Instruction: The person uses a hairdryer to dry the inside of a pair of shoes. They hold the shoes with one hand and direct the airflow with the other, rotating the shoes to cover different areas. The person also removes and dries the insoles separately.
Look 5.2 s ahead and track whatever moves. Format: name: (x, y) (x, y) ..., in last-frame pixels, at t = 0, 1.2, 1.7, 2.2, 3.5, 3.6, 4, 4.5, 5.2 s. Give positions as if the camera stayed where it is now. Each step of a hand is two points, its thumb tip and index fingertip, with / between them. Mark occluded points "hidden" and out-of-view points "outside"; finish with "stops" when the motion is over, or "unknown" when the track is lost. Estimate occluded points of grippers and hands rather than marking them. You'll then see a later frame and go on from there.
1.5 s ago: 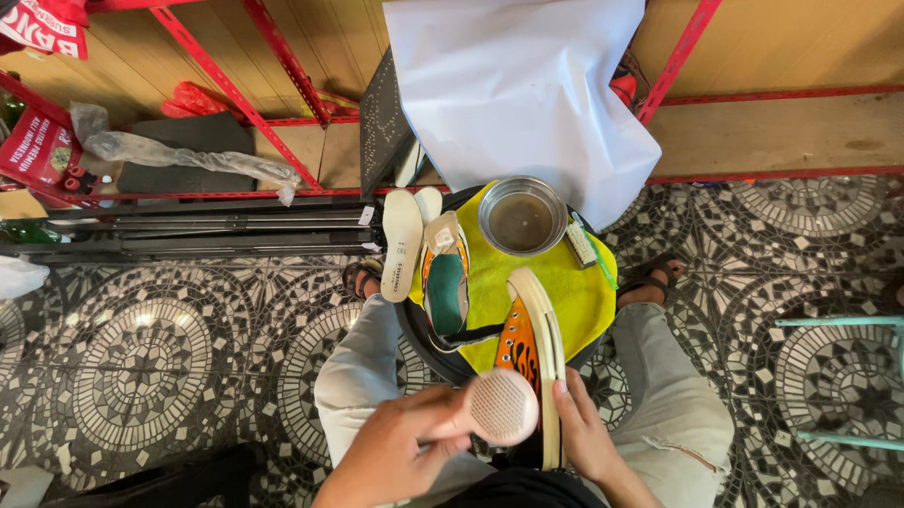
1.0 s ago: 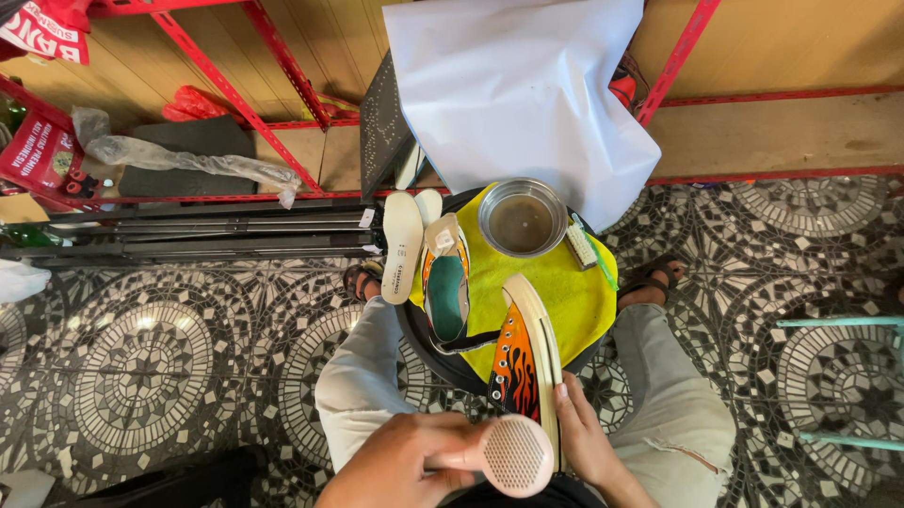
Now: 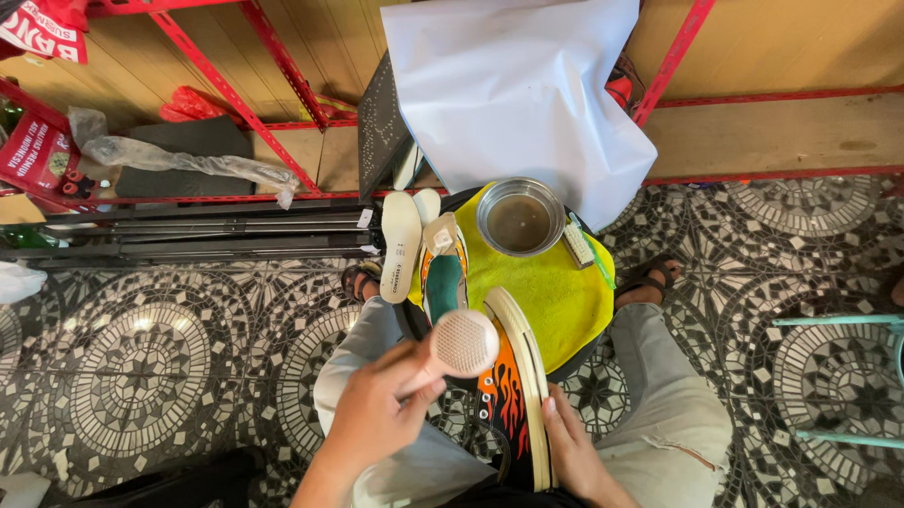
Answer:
pink and white hairdryer: (459, 347) (474, 384) (472, 388) (470, 382) (477, 369) (482, 365) (490, 348) stops
flame-patterned sneaker: (516, 389) (539, 363) (518, 342) (527, 344) (516, 348) (517, 348) (529, 365) (531, 366) (521, 362)
left hand: (442, 387)/(446, 359) (457, 417)/(464, 404) (456, 424)/(463, 410) (455, 416)/(459, 411) (471, 407)/(465, 383) (478, 404)/(466, 374) (484, 381)/(480, 360) (498, 375)/(486, 350) (500, 382)/(475, 349)
right hand: (548, 399)/(528, 389) (533, 384)/(525, 375) (523, 363)/(522, 349) (539, 354)/(550, 345) (538, 358)/(538, 360) (545, 353)/(542, 373) (558, 353)/(545, 362) (554, 357)/(544, 366) (529, 371)/(528, 373)

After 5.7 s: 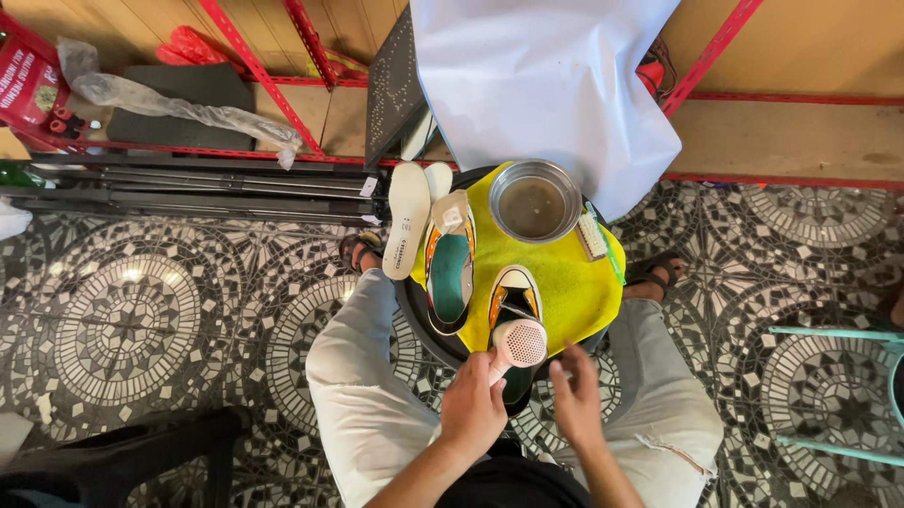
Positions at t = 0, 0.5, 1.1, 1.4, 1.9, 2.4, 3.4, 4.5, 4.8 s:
pink and white hairdryer: (518, 344) (522, 363) (526, 354) (521, 353) (521, 357) (519, 330) (471, 288) (481, 294) (478, 297)
flame-patterned sneaker: (516, 313) (510, 318) (515, 317) (515, 316) (514, 317) (509, 358) (511, 338) stops
left hand: (501, 384)/(495, 369) (464, 381)/(498, 364) (471, 360)/(504, 343) (483, 347)/(496, 343) (478, 349)/(496, 347) (475, 333)/(494, 323) (477, 324)/(467, 314) (484, 334)/(472, 321) (476, 336)/(468, 323)
right hand: (556, 365)/(567, 342) (523, 317)/(520, 302) (528, 278)/(533, 281) (527, 271)/(526, 262) (528, 264)/(526, 269) (536, 274)/(525, 279) (544, 273)/(530, 273) (544, 280)/(530, 277) (551, 286)/(557, 279)

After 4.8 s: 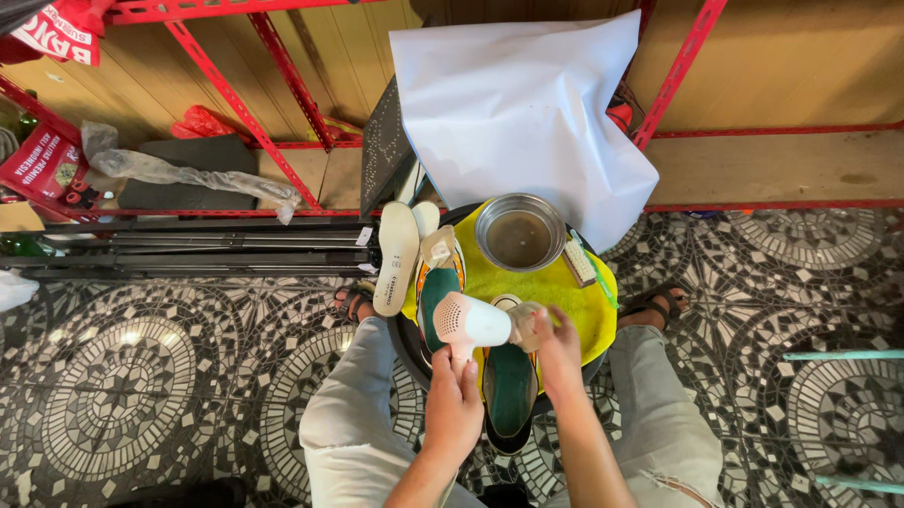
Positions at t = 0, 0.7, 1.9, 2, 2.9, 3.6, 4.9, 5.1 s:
pink and white hairdryer: (468, 323) (446, 343) (578, 403) (578, 402) (532, 364) (534, 347) (522, 327) (506, 329)
flame-patterned sneaker: (510, 373) (532, 393) (521, 386) (522, 386) (507, 381) (507, 379) (500, 376) (498, 377)
left hand: (467, 363)/(459, 352) (445, 384)/(442, 376) (519, 341)/(494, 310) (522, 341)/(501, 313) (470, 315)/(492, 317) (466, 317)/(494, 316) (431, 315)/(495, 309) (431, 314)/(496, 309)
right hand: (542, 310)/(549, 304) (551, 383)/(551, 372) (562, 429)/(545, 419) (561, 428)/(545, 418) (509, 388)/(502, 402) (515, 368)/(513, 395) (510, 351)/(510, 373) (494, 359)/(498, 382)

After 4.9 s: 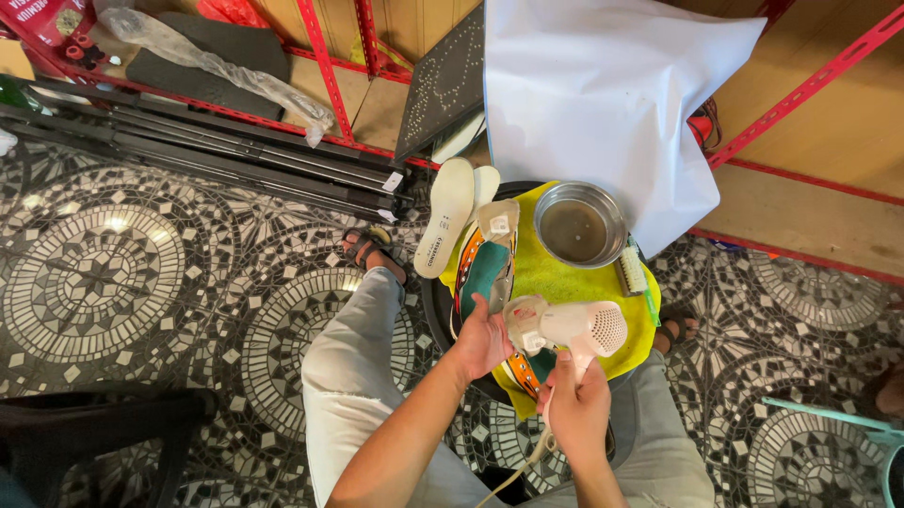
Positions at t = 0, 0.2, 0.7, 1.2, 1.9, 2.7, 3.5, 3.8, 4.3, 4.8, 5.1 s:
left hand: (472, 289)/(541, 300) (474, 288)/(542, 300) (476, 289)/(541, 301) (511, 302)/(532, 304) (507, 303)/(528, 304) stops
right hand: (565, 352)/(558, 373) (549, 357)/(546, 380) (550, 351)/(550, 372) (560, 349)/(555, 374) (565, 350)/(560, 375) (562, 361)/(557, 388) (570, 354)/(571, 374) (560, 361)/(558, 381) (566, 355)/(568, 374) (556, 358)/(557, 380) (564, 367)/(562, 401)

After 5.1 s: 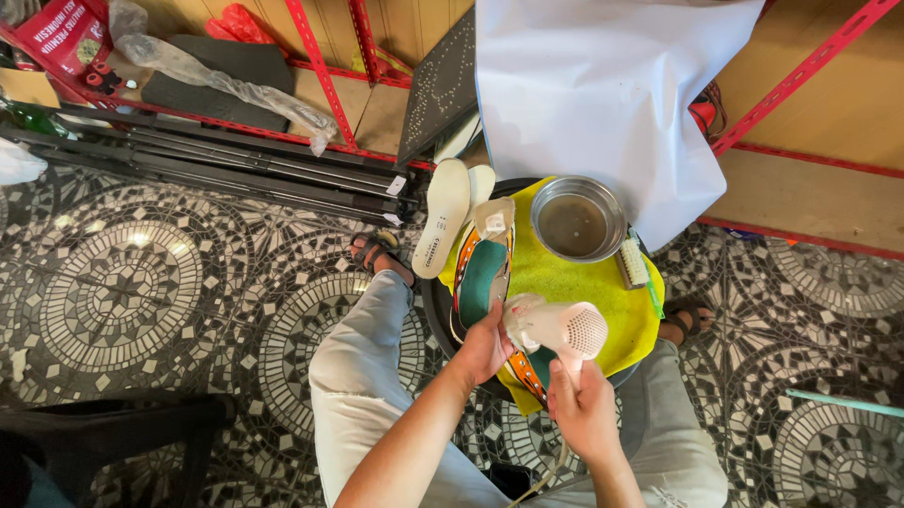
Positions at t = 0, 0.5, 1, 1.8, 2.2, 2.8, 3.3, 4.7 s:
pink and white hairdryer: (569, 332) (598, 362) (585, 372) (572, 368) (569, 366) (576, 338) (556, 324) (537, 336)
left hand: (498, 301)/(525, 302) (529, 322)/(534, 319) (524, 309)/(511, 327) (512, 299)/(513, 311) (513, 298)/(513, 311) (493, 297)/(510, 300) (472, 283)/(523, 297) (454, 285)/(524, 299)
right hand: (556, 363)/(556, 397) (579, 385)/(568, 414) (568, 400)/(567, 420) (560, 398)/(557, 397) (559, 398)/(560, 404) (561, 367)/(562, 393) (543, 353)/(540, 373) (526, 371)/(531, 356)

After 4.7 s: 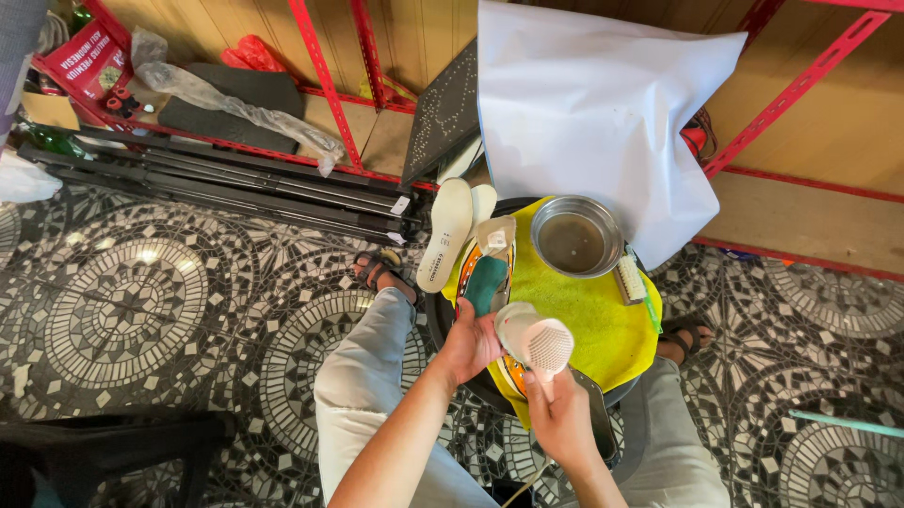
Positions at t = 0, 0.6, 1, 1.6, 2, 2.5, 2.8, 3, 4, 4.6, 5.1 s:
pink and white hairdryer: (540, 344) (567, 331) (565, 331) (548, 334) (559, 331) (593, 333) (626, 354) (632, 366) (615, 345) (583, 398) (464, 352)
flame-patterned sneaker: (520, 377) (528, 376) (528, 376) (521, 376) (525, 374) (539, 376) (555, 389) (564, 392) (546, 380) (553, 370) (550, 385)
left hand: (458, 296)/(526, 310) (459, 296)/(529, 310) (457, 296)/(527, 309) (456, 295)/(526, 308) (456, 294)/(526, 311) (459, 297)/(527, 312) (533, 349)/(528, 324) (554, 392)/(564, 377) (565, 419)/(568, 413) (592, 461)/(584, 425) (466, 386)/(483, 384)
right hand: (530, 378)/(534, 364) (553, 360)/(554, 385) (550, 361)/(553, 381) (536, 368)/(536, 384) (545, 360)/(541, 385) (573, 355)/(572, 383) (606, 381)/(596, 403) (617, 397)/(614, 428) (603, 374)/(601, 400) (560, 447)/(563, 419) (574, 410)/(570, 419)

